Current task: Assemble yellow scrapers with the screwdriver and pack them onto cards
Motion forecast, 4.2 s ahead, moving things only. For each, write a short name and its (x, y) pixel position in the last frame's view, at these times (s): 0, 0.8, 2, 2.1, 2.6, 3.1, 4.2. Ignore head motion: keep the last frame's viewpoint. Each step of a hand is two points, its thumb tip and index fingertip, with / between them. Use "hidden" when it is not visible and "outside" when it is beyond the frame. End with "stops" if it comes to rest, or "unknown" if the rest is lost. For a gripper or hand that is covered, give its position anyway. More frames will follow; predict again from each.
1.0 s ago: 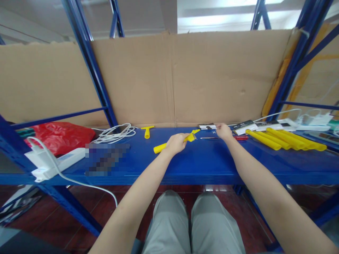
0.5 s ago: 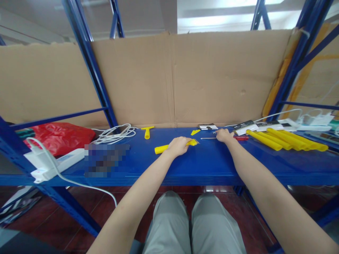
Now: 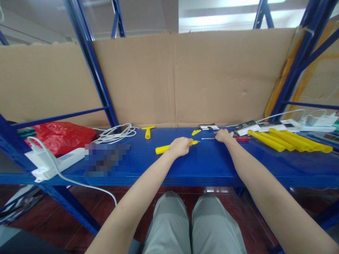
yellow scraper with long handle: (176, 146) (179, 142) (181, 150) stops
small metal screw: hidden hidden (195, 131) (194, 131) (191, 134) (189, 135) hidden
left hand: (189, 145)/(193, 142) (192, 137)/(197, 131) (188, 139)/(190, 137) stops
right hand: (218, 135)/(216, 133) (215, 137)/(214, 136) (197, 133)/(195, 132) (195, 133)/(194, 131) (191, 134)/(191, 133) (191, 135)/(188, 136) (192, 136)/(192, 138)

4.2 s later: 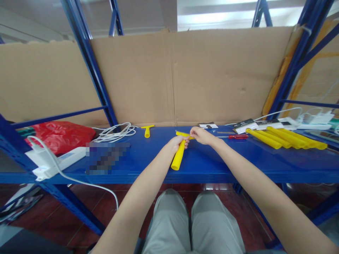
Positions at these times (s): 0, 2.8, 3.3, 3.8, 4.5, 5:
red-handled screwdriver: (229, 137) (229, 137) (228, 137) (227, 137) (224, 133) (221, 127)
right hand: (191, 134)/(191, 136) (198, 128)/(196, 128) (231, 135)/(233, 131) (228, 135)/(227, 133) (229, 134)/(226, 132) (226, 127)/(223, 125)

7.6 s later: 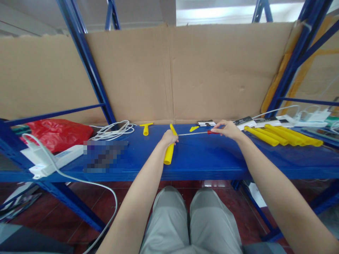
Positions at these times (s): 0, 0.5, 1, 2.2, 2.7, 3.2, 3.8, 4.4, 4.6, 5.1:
red-handled screwdriver: (206, 132) (206, 127) (204, 126) (201, 130) (201, 132) (200, 130) stops
left hand: (177, 138)/(178, 140) (177, 138)/(179, 140) (174, 138)/(177, 140) (172, 137)/(174, 139) (171, 137)/(173, 139) stops
right hand: (209, 130)/(214, 130) (215, 123)/(217, 122) (215, 125)/(216, 120) (209, 125)/(215, 127) (208, 126)/(216, 132) (211, 123)/(212, 130) (213, 121)/(213, 128) (211, 124)/(212, 127) stops

